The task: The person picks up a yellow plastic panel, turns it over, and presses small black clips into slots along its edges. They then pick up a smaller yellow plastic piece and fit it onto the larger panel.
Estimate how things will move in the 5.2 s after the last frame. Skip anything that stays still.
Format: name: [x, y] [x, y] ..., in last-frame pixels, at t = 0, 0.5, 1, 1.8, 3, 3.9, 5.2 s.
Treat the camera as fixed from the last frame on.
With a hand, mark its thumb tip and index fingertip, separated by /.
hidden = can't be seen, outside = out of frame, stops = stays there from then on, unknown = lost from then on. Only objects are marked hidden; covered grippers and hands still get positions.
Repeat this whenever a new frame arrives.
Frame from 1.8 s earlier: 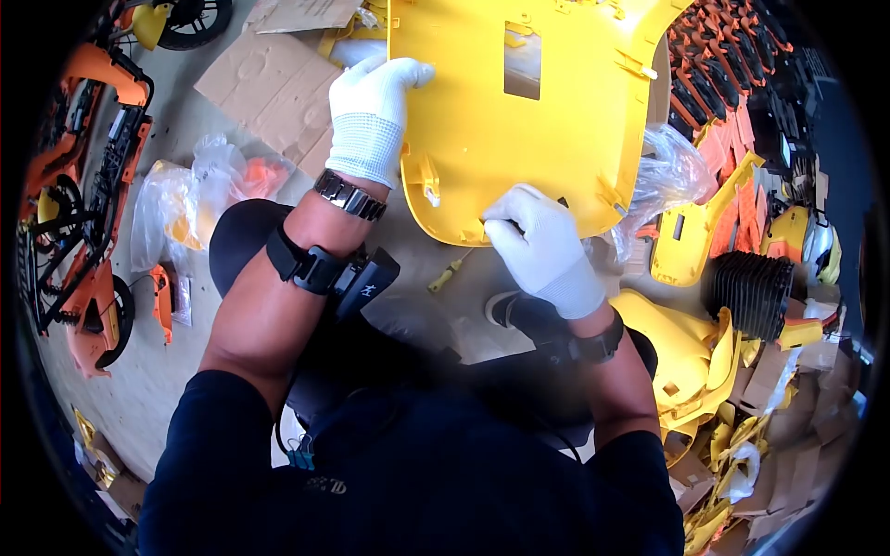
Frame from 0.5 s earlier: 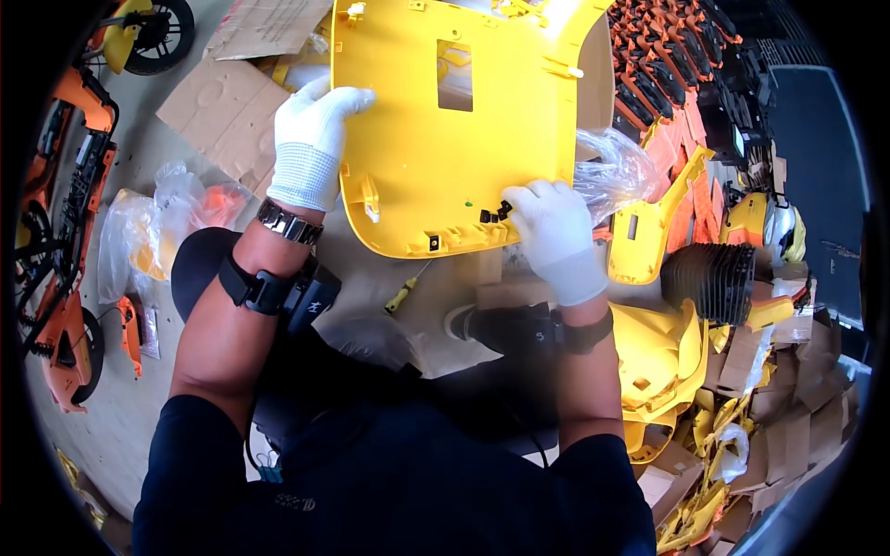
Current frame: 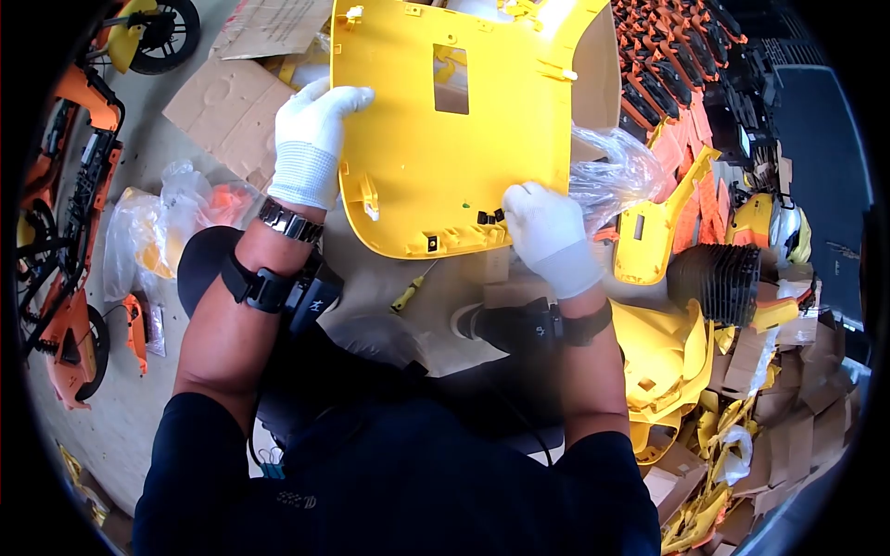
large yellow plastic panel: [451, 133] [453, 118] [453, 120] [455, 121] [451, 119] [452, 122] [437, 110]
small black clip: [431, 243] [447, 232] [446, 233] [443, 234] [443, 232] [438, 233] [427, 223]
small black clip: hidden hidden hidden [551, 201] [526, 206] [505, 209] [507, 215]
left hand: [361, 92]/[370, 85] [352, 85]/[362, 79] [356, 86]/[365, 79] [356, 84]/[363, 79] [352, 83]/[361, 74] [341, 77]/[351, 77] [323, 69]/[330, 71]
right hand: [515, 210]/[514, 206] [555, 194]/[544, 187] [566, 194]/[553, 190] [558, 205]/[542, 191] [538, 210]/[530, 201] [522, 214]/[515, 203] [505, 228]/[509, 202]

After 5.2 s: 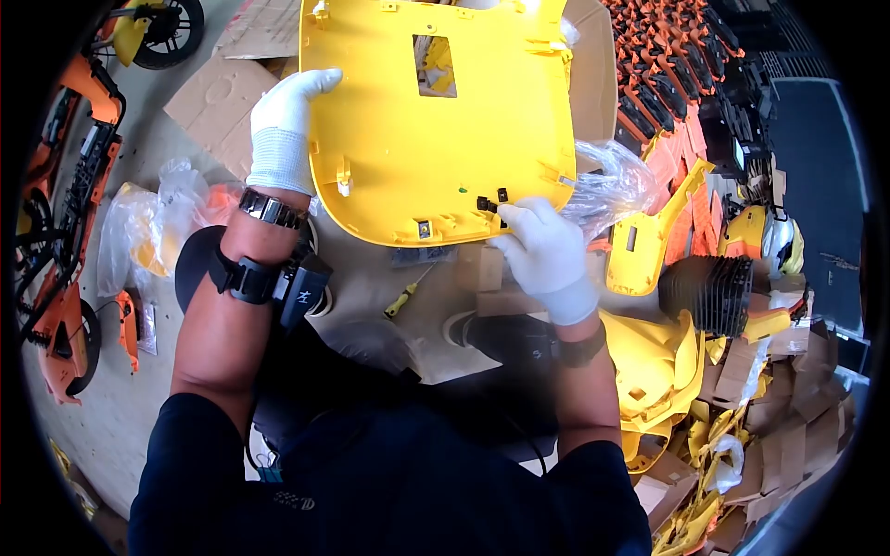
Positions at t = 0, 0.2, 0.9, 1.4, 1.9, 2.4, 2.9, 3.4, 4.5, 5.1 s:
large yellow plastic panel: [438, 118] [436, 116] [477, 164] [488, 259] [474, 288] [467, 288] [474, 280] [473, 273] [472, 280] [477, 275]
small black clip: [424, 229] [430, 227] [446, 274] hidden hidden hidden hidden hidden hidden hidden
small black clip: hidden hidden hidden [520, 164] [509, 158] [499, 153] [489, 149] [488, 123] [487, 109] [493, 116]
left hand: [328, 73]/[334, 76] [333, 78]/[339, 75] [392, 131]/[394, 109] [411, 234]/[419, 196] [412, 269]/[422, 227] [415, 269]/[426, 228] [418, 260]/[428, 220] [419, 265]/[429, 221] [407, 269]/[415, 194] [414, 263]/[417, 187]
right hand: [501, 237]/[505, 211] [502, 233]/[508, 206] [513, 213]/[511, 205] [535, 159]/[517, 152] [471, 154]/[465, 148] [468, 172]/[471, 159] [500, 145]/[492, 130] [501, 123]/[497, 107] [494, 119]/[495, 100] [493, 125]/[491, 126]

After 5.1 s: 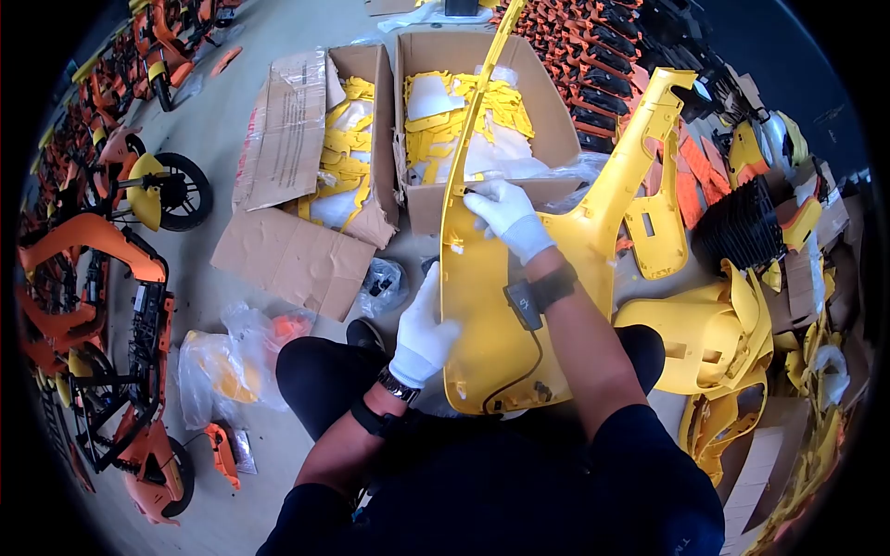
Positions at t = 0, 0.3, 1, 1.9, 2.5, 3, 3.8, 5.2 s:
large yellow plastic panel: [503, 309] [497, 309] [514, 320] [516, 320] [514, 318] [520, 316] [510, 280] [514, 313]
small black clip: hidden hidden hidden hidden [524, 345] [510, 228] [484, 318] hidden
right hand: [469, 197]/[471, 197] [472, 197]/[480, 205] [546, 287]/[547, 285] [528, 370]/[526, 363] [530, 342]/[523, 344] [517, 220]/[510, 214] [492, 322]/[482, 313] [555, 208]/[549, 208]

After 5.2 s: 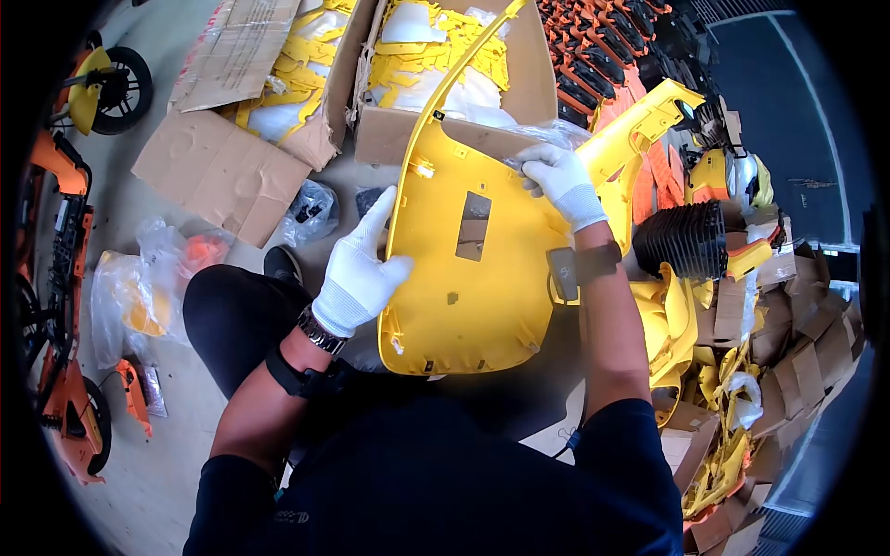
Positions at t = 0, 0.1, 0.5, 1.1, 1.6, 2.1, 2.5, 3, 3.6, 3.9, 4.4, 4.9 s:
large yellow plastic panel: [470, 272] [470, 271] [463, 270] [462, 272] [462, 275] [460, 276] [465, 280] [469, 271] [456, 225] [460, 228] [469, 270] [471, 289]
small black clip: [428, 367] [430, 366] hidden hidden hidden hidden [424, 370] [426, 365] [427, 363] [428, 362] [430, 360] [410, 379]
small black clip: [438, 115] [440, 115] [436, 113] [440, 113] [437, 115] [439, 118] [441, 120] [439, 126] [428, 131] [430, 132] [437, 127] [467, 112]
small black clip: hidden hidden [471, 156] [469, 153] [467, 155] [467, 155] [467, 154] [459, 165] [447, 168] [449, 169] [458, 163] [490, 162]
small black clip: hidden hidden hidden hidden hidden hidden hidden hidden [421, 254] [424, 256] [535, 200] [602, 224]
left hand: [403, 256]/[390, 191] [403, 258]/[391, 191] [403, 257]/[389, 190] [400, 265]/[390, 197] [401, 266]/[391, 197] [399, 273]/[400, 195] [398, 263]/[394, 191] [399, 262]/[396, 194] [415, 271]/[415, 257] [414, 266]/[413, 257] [410, 263]/[412, 254] [394, 269]/[402, 257]
right hand: [530, 166]/[522, 165] [502, 157]/[495, 153] [478, 158]/[473, 152] [474, 153]/[470, 154] [474, 156]/[470, 156] [474, 150]/[471, 141] [480, 167]/[478, 153] [455, 305]/[452, 293] [426, 261]/[428, 250] [432, 261]/[431, 251] [542, 204]/[535, 191] [612, 222]/[606, 212]

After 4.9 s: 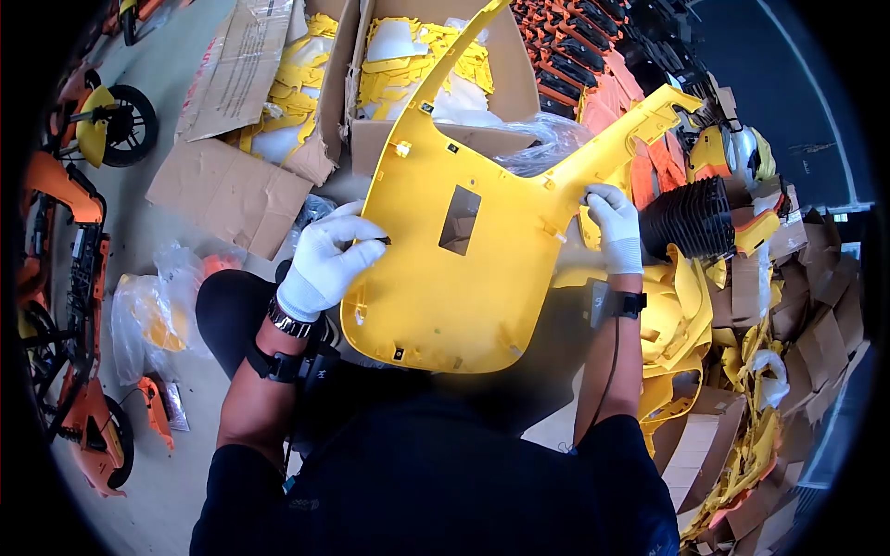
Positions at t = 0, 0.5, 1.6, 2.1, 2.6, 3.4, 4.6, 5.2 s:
large yellow plastic panel: [449, 264] [448, 268] [388, 330] [383, 330] [378, 327] [364, 335] stops
small black clip: [398, 353] [343, 321] hidden hidden hidden hidden hidden hidden
small black clip: [426, 107] [471, 85] [518, 214] [514, 220] [506, 216] [480, 228] [472, 226] [470, 225]
small black clip: [452, 147] [494, 142] [484, 260] [479, 263] [472, 258] [450, 268] [444, 266] [443, 266]
small black clip: [584, 200] [596, 264] [493, 301] [483, 309] [481, 307] [479, 307] [476, 309] [471, 313]
small black clip: [385, 240] [363, 195] [419, 211] [424, 216] [421, 213] hidden hidden hidden
left hand: [377, 251]/[383, 241] [352, 202]/[357, 198] [400, 205]/[397, 194] [408, 208]/[407, 199] [399, 205]/[404, 194] [402, 213]/[397, 209] [404, 207]/[400, 205] [403, 206]/[399, 204]
right hand: [593, 197]/[587, 188] [608, 266]/[601, 255] [500, 301]/[494, 295] [492, 307]/[490, 301] [489, 302]/[490, 298] [485, 302]/[486, 299] [485, 308]/[484, 297] [480, 315]/[474, 306]

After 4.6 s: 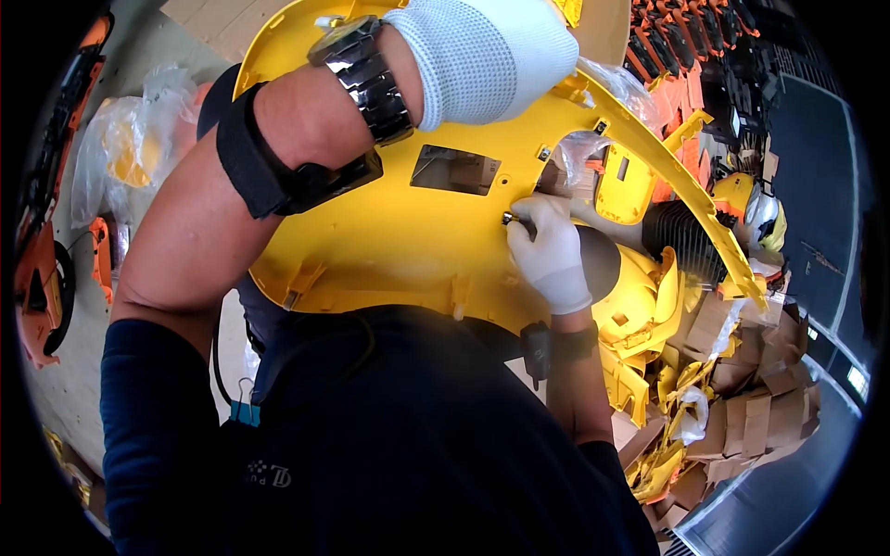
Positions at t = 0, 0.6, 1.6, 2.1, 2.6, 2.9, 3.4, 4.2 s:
small black clip: [601, 126] [597, 124] [589, 120] [591, 122] [601, 122] hidden hidden [584, 118]
small black clip: hidden hidden hidden hidden [523, 86] [522, 78] [521, 134] hidden
left hand: [532, 65]/[522, 62] [530, 64]/[521, 61] [529, 58]/[522, 55] [529, 49]/[524, 43] [502, 63]/[505, 56] [504, 61]/[503, 55] [510, 75]/[504, 54] [519, 79]/[508, 55]
right hand: [518, 221]/[521, 209] [512, 227]/[511, 215] [518, 213]/[518, 206] [514, 221]/[515, 217] [549, 176]/[551, 155] [530, 100]/[523, 81] [535, 136]/[520, 128] [521, 268]/[518, 266]

